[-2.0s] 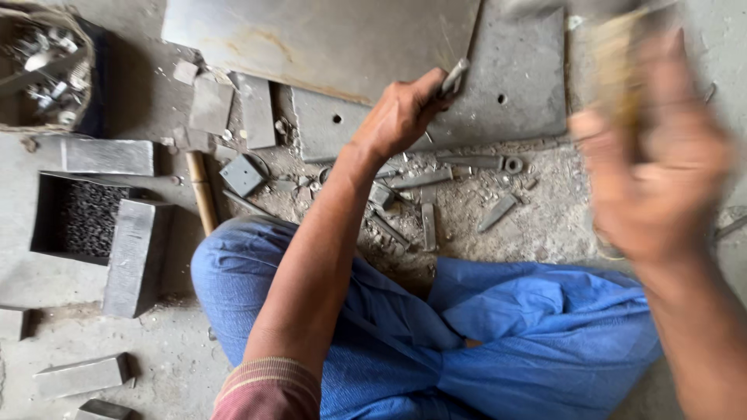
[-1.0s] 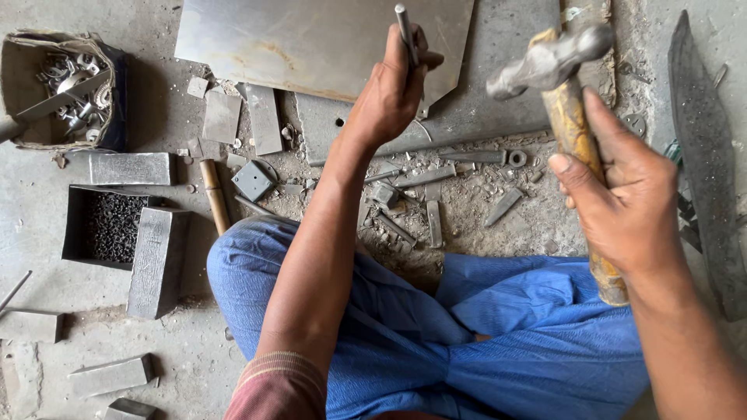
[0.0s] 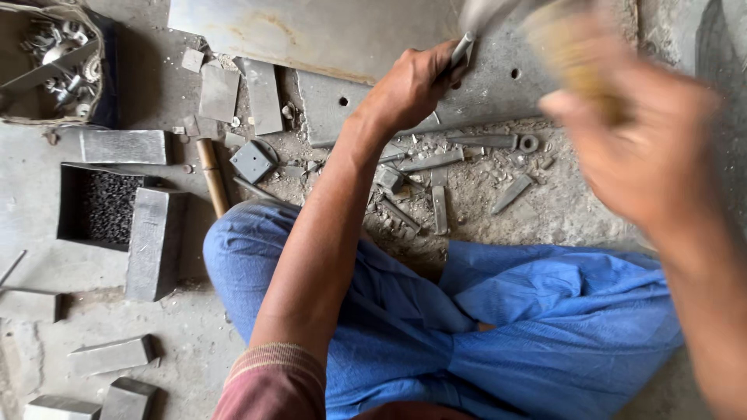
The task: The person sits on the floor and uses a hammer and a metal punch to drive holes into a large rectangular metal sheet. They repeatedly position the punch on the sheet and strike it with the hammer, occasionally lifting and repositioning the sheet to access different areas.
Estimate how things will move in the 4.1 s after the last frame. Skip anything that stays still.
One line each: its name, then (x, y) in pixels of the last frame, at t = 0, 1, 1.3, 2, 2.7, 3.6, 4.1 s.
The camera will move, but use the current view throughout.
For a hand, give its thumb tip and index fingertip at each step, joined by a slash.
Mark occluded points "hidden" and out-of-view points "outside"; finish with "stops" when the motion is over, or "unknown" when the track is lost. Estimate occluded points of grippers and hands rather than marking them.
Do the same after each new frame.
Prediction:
ball-peen hammer with wooden handle: (578, 64) (478, 246) (481, 249) (496, 262) (501, 242) (467, 213) (499, 260)
steel punch: (456, 56) (395, 30) (399, 93) (401, 99) (416, 163) stops
large metal sheet with notched corners: (321, 23) (321, 23) (321, 23) (321, 23) (319, 17) (312, 7) outside
left hand: (455, 70)/(452, 70) (405, 44)/(405, 32) (413, 84)/(413, 86) (397, 114)/(400, 116) (377, 77)/(362, 93) (371, 71)/(347, 82) (369, 56)/(357, 85)
right hand: (557, 101)/(556, 42) (477, 220)/(485, 191) (480, 221)/(486, 194) (485, 228)/(484, 205) (482, 215)/(491, 181) (442, 183)/(458, 149) (652, 203)/(643, 199)

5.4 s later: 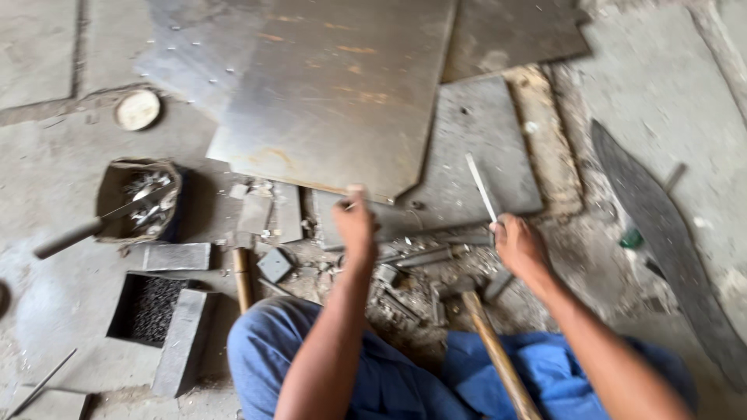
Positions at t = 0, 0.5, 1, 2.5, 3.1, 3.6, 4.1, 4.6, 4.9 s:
pointed steel punch: (486, 198) (365, 185) (422, 227) (394, 236) (349, 183) (359, 188) (332, 165) (351, 227) (357, 210)
large metal sheet with notched corners: (344, 70) (315, 74) (331, 73) (336, 122) (469, 104) (520, 126) (528, 126) (453, 118) (446, 122)
left hand: (359, 186)/(354, 197) (373, 178)/(373, 174) (443, 223)/(449, 234) (373, 186)/(392, 185) (350, 152)/(357, 144) (351, 159)/(357, 160) (337, 137)/(345, 141) (354, 202)/(367, 216) (361, 181)/(372, 196)
right hand: (496, 225)/(499, 226) (450, 174)/(446, 177) (418, 131)/(417, 135) (438, 111)/(438, 110) (421, 164)/(423, 160) (626, 234)/(639, 226) (627, 251)/(625, 247) (428, 198)/(432, 199) (424, 198)/(428, 199)

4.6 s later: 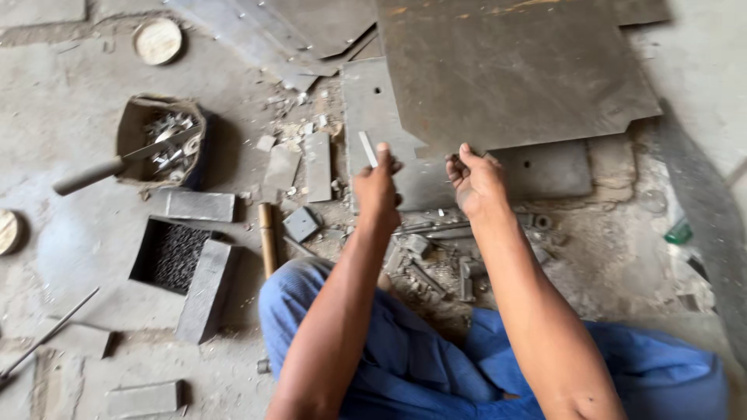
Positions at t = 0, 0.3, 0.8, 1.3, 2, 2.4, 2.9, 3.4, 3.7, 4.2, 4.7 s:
ball-peen hammer with wooden handle: (470, 278) (470, 278) (470, 278) (470, 278) (470, 278) (470, 278) (470, 278) (470, 278) (470, 278) (470, 278) (496, 250)
pointed steel punch: (377, 173) (383, 154) (410, 124) (414, 123) (413, 120) (414, 121) (412, 122) (408, 128) (406, 129) (406, 121) (405, 128)
large metal sheet with notched corners: (508, 52) (502, 57) (516, 61) (521, 65) (519, 66) (522, 67) (527, 68) (532, 84) stops
left hand: (383, 145)/(394, 162) (390, 122)/(400, 139) (429, 105)/(428, 118) (435, 102)/(436, 113) (433, 99)/(436, 110) (434, 101)/(436, 112) (431, 105)/(431, 117) (428, 113)/(426, 125) (428, 115)/(425, 127) (425, 116)/(419, 128) (435, 123)/(405, 129)
right hand: (461, 145)/(465, 146) (459, 145)/(462, 147) (441, 145)/(437, 149) (451, 140)/(451, 132) (453, 148)/(462, 146) (420, 196)/(438, 166) (465, 147)/(435, 154) (501, 138)/(448, 153) (482, 141)/(454, 152) (480, 203)/(497, 199) (519, 277)/(532, 233)

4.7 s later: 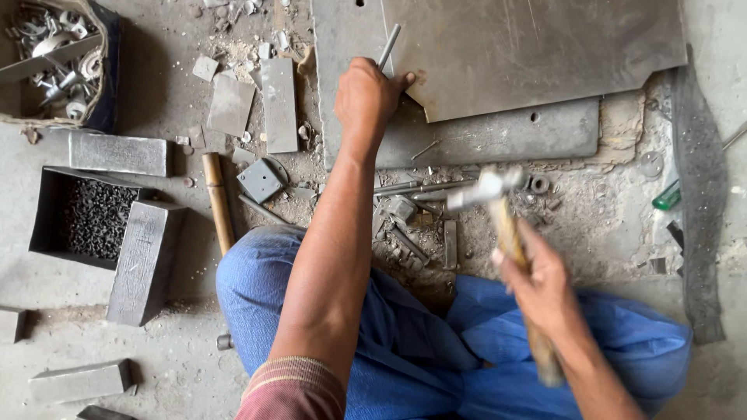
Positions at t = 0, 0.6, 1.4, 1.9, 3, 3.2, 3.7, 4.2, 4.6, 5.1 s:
ball-peen hammer with wooden handle: (519, 262) (482, 139) (449, 144) (452, 149) (506, 227) stops
pointed steel punch: (373, 79) (371, 86) (371, 81) (377, 79) (382, 72) (386, 63) (386, 63) (385, 64) (384, 64) (391, 87)
large metal sheet with notched corners: (531, 41) (524, 45) (527, 47) (532, 49) (530, 56) (536, 64) (514, 70) (514, 70) (524, 51) (533, 64)
left hand: (411, 76)/(373, 80) (408, 78)/(379, 77) (406, 75)/(376, 76) (409, 73)/(379, 72) (407, 65)/(380, 80) (411, 62)/(396, 81) (407, 47)/(375, 51) (376, 22)/(346, 30) (412, 66)/(392, 82) (425, 72)/(415, 86)
right hand: (497, 257)/(512, 210) (485, 156)/(525, 113) (463, 162)/(476, 121) (465, 164)/(481, 122) (536, 197)/(549, 184) (520, 189)/(526, 177) (428, 204)/(428, 194) (338, 203)/(330, 203) (437, 154)/(441, 140) (487, 116)/(483, 116)

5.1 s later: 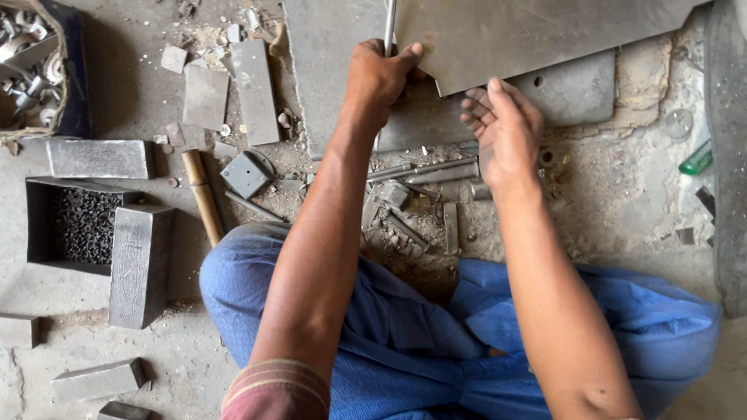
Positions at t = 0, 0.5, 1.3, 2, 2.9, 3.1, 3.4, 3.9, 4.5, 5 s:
ball-peen hammer with wooden handle: (483, 192) (483, 192) (483, 192) (563, 260) outside (677, 144) (645, 144) (684, 181) (712, 204) (655, 153)
pointed steel punch: (385, 64) (349, 8) (401, 30) (472, 55) (478, 90) (480, 90) (477, 86) (485, 92) (470, 39) (466, 69)
left hand: (420, 44)/(411, 61) (376, 0)/(377, 18) (413, 25)/(400, 4) (468, 77)/(472, 66) (471, 95)/(469, 105) (471, 86)/(468, 104) (471, 87)/(468, 104) (462, 84)/(469, 85) (480, 57)/(473, 39) (469, 81)/(456, 82)
right hand: (491, 89)/(486, 89) (480, 79)/(481, 83) (492, 95)/(491, 92) (546, 250)/(565, 205) (713, 207)/outside (641, 180)/(684, 99) (618, 171)/(654, 93) (627, 179)/(695, 116) (648, 214)/(729, 149) (601, 159)/(657, 85)

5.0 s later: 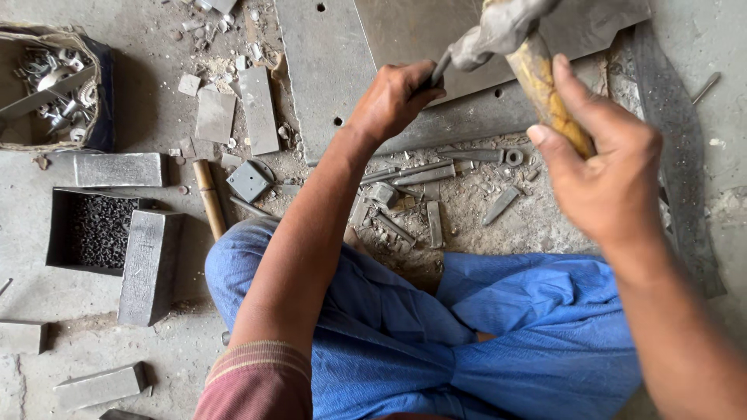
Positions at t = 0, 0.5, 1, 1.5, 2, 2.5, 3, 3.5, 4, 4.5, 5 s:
ball-peen hammer with wooden handle: (551, 103) (550, 165) (485, 201) (433, 197) (441, 107) (410, 100) (496, 258) (501, 260) stops
pointed steel punch: (434, 77) (424, 56) (390, 56) (378, 2) (354, 17) (351, 20) (446, 106) (443, 176) (443, 176) (443, 176) hidden
large metal sheet with notched corners: (484, 29) (484, 29) (484, 29) (484, 29) (484, 29) (484, 29) (484, 29) outside outside hidden outside
left hand: (441, 91)/(431, 93) (440, 81)/(430, 76) (411, 72)/(410, 67) (397, 34)/(394, 25) (381, 30)/(371, 27) (379, 29)/(372, 24) (428, 112)/(425, 108) (415, 66)/(424, 81) (385, 6)/(369, 8) (401, 31)/(388, 66) (472, 124)/(537, 81)
right hand: (536, 130)/(562, 65) (537, 180)/(562, 123) (486, 182)/(493, 155) (425, 181)/(432, 152) (446, 130)/(460, 90) (423, 131)/(429, 87) (474, 234)/(476, 201) (461, 220)/(479, 192) (474, 201)/(486, 176) outside outside

